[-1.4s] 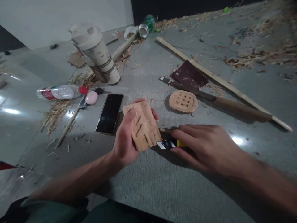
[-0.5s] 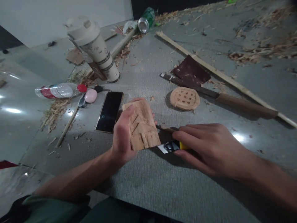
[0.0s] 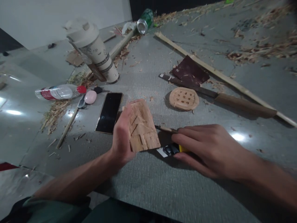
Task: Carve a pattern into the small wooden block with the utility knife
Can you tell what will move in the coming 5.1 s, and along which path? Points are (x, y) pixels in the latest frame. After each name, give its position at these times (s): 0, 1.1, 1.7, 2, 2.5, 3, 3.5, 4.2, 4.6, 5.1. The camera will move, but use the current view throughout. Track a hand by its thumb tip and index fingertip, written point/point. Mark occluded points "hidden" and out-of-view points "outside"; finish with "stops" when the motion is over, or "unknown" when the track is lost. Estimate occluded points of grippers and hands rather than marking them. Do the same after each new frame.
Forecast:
carved rectangular wooden block: (142, 127) (143, 127) (146, 132) (147, 136) (146, 134) (145, 133) (143, 132) (144, 131) stops
yellow and black utility knife: (180, 149) (180, 148) (181, 147) (181, 146) (179, 151) (179, 152) (177, 151) (179, 149) (177, 150) (167, 152)
left hand: (129, 102)/(142, 108) (131, 103)/(144, 109) (137, 109)/(145, 110) (140, 108)/(148, 109) (138, 108)/(148, 110) (136, 107)/(144, 110) (135, 107)/(144, 110) (134, 106)/(142, 109) (141, 109)/(139, 122) (146, 107)/(147, 107)
right hand: (175, 154)/(176, 148) (174, 154)/(177, 149) (175, 153)/(180, 148) (177, 149)/(180, 144) (175, 156)/(179, 151) (175, 156)/(178, 151) (173, 152)/(176, 147) (173, 152)/(176, 146) (172, 152)/(178, 148) (164, 153)/(170, 153)

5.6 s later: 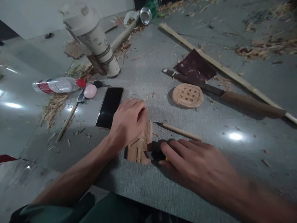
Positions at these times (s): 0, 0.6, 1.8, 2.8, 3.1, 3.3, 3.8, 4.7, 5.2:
carved rectangular wooden block: (141, 141) (147, 132) (152, 130) (151, 128) (151, 128) (151, 129) (150, 127) (153, 132) (154, 130)
yellow and black utility knife: (165, 158) (176, 152) (177, 140) (180, 150) (179, 149) (178, 149) (177, 148) (178, 141) (183, 148)
left hand: (146, 109)/(146, 116) (147, 156)/(151, 112) (148, 146)/(154, 112) (149, 154)/(146, 111) (147, 149)/(147, 115) (146, 148)/(146, 116) (145, 146)/(144, 115) (148, 148)/(148, 118) (148, 148)/(149, 119)
right hand: (162, 160)/(166, 156) (173, 154)/(180, 154) (173, 140)/(181, 143) (174, 152)/(184, 155) (174, 151)/(183, 154) (173, 150)/(182, 153) (172, 148)/(180, 151) (173, 143)/(181, 144) (177, 149)/(188, 152)

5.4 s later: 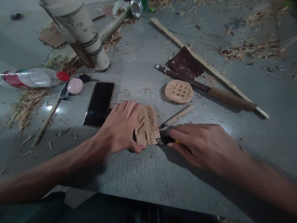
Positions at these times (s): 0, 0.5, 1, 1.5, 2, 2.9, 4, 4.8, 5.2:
carved rectangular wooden block: (147, 126) (146, 124) (145, 123) (147, 123) (146, 123) (147, 124) (145, 128) (149, 140) (149, 140)
yellow and black utility knife: (175, 141) (172, 138) (171, 137) (176, 140) (174, 138) (175, 139) (178, 134) (178, 139) (178, 139)
left hand: (141, 145)/(143, 114) (141, 142)/(140, 113) (141, 142)/(141, 112) (142, 141)/(141, 110) (143, 141)/(140, 110) (145, 141)/(137, 111) (145, 141)/(145, 106) (152, 154)/(146, 133) (153, 156)/(146, 132)
right hand: (171, 142)/(179, 144) (169, 140)/(175, 141) (166, 138)/(173, 140) (170, 141)/(178, 143) (169, 141)/(178, 144) (170, 140)/(180, 144) (174, 135)/(182, 138) (175, 138)/(183, 144) (174, 140)/(184, 144)

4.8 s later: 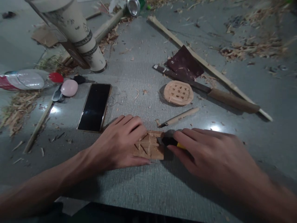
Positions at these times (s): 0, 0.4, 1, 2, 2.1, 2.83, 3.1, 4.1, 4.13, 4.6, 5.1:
carved rectangular wooden block: (148, 145) (148, 145) (148, 146) (151, 146) (151, 146) (152, 144) (152, 143) (154, 146) (155, 146) (155, 150) (156, 150)
yellow and black utility knife: (178, 144) (178, 144) (179, 145) (178, 144) (178, 144) (178, 140) (177, 139) (187, 122) (187, 122) (198, 121) (198, 121)
left hand: (151, 160)/(144, 137) (152, 162)/(144, 136) (152, 164)/(144, 138) (152, 162)/(146, 140) (152, 162)/(146, 141) (152, 158)/(144, 139) (151, 158)/(143, 140) (152, 162)/(149, 139) (152, 162)/(149, 139) (154, 164)/(149, 142) (153, 163)/(151, 142)
right hand: (175, 143)/(183, 149) (174, 145)/(184, 149) (174, 146)/(183, 151) (176, 144)/(183, 153) (176, 142)/(184, 151) (175, 138)/(183, 146) (173, 137)/(182, 145) (182, 123)/(181, 119) (182, 123)/(181, 119) (168, 138)/(168, 143) (178, 125)/(177, 132)

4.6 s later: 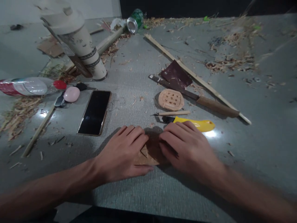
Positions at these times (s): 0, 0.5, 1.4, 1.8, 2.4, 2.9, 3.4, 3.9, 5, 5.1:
carved rectangular wooden block: (151, 152) (152, 152) (150, 148) (147, 142) (144, 143) (143, 144) (142, 147) (146, 152) (144, 144) (145, 143)
yellow and black utility knife: (188, 124) (188, 124) (183, 122) (185, 121) (181, 136) (177, 138) (177, 142) (233, 99) (176, 136) (176, 137)
left hand: (150, 165)/(146, 145) (149, 164)/(148, 145) (146, 161)/(148, 139) (143, 154)/(148, 127) (143, 156)/(142, 132) (144, 156)/(143, 134) (142, 157)/(143, 137) (144, 164)/(146, 143) (142, 154)/(143, 136) (142, 154)/(144, 135)
right hand: (163, 140)/(163, 145) (171, 128)/(171, 135) (176, 122)/(177, 119) (178, 124)/(179, 118) (170, 143)/(180, 138) (167, 146)/(176, 141) (166, 148)/(177, 144) (210, 95)/(220, 109) (166, 142)/(175, 138) (164, 141)/(174, 138)

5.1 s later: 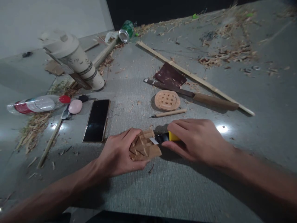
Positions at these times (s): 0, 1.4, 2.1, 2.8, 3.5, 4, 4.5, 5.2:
carved rectangular wooden block: (145, 146) (155, 176) (145, 144) (144, 142) (143, 147) (144, 146) (144, 149) (144, 148)
yellow and black utility knife: (173, 136) (190, 109) (172, 135) (173, 131) (195, 110) (174, 136) (172, 139) (173, 136)
left hand: (144, 157)/(143, 138) (152, 176)/(149, 163) (144, 153)/(142, 136) (142, 152)/(142, 137) (143, 158)/(142, 141) (144, 157)/(143, 140) (143, 160)/(144, 145) (142, 161)/(143, 145)
right hand: (162, 142)/(173, 138) (180, 110)/(197, 114) (162, 140)/(173, 138) (163, 136)/(176, 133) (178, 113)/(196, 118) (164, 142)/(176, 139) (164, 143)/(175, 142) (165, 139)/(179, 137)

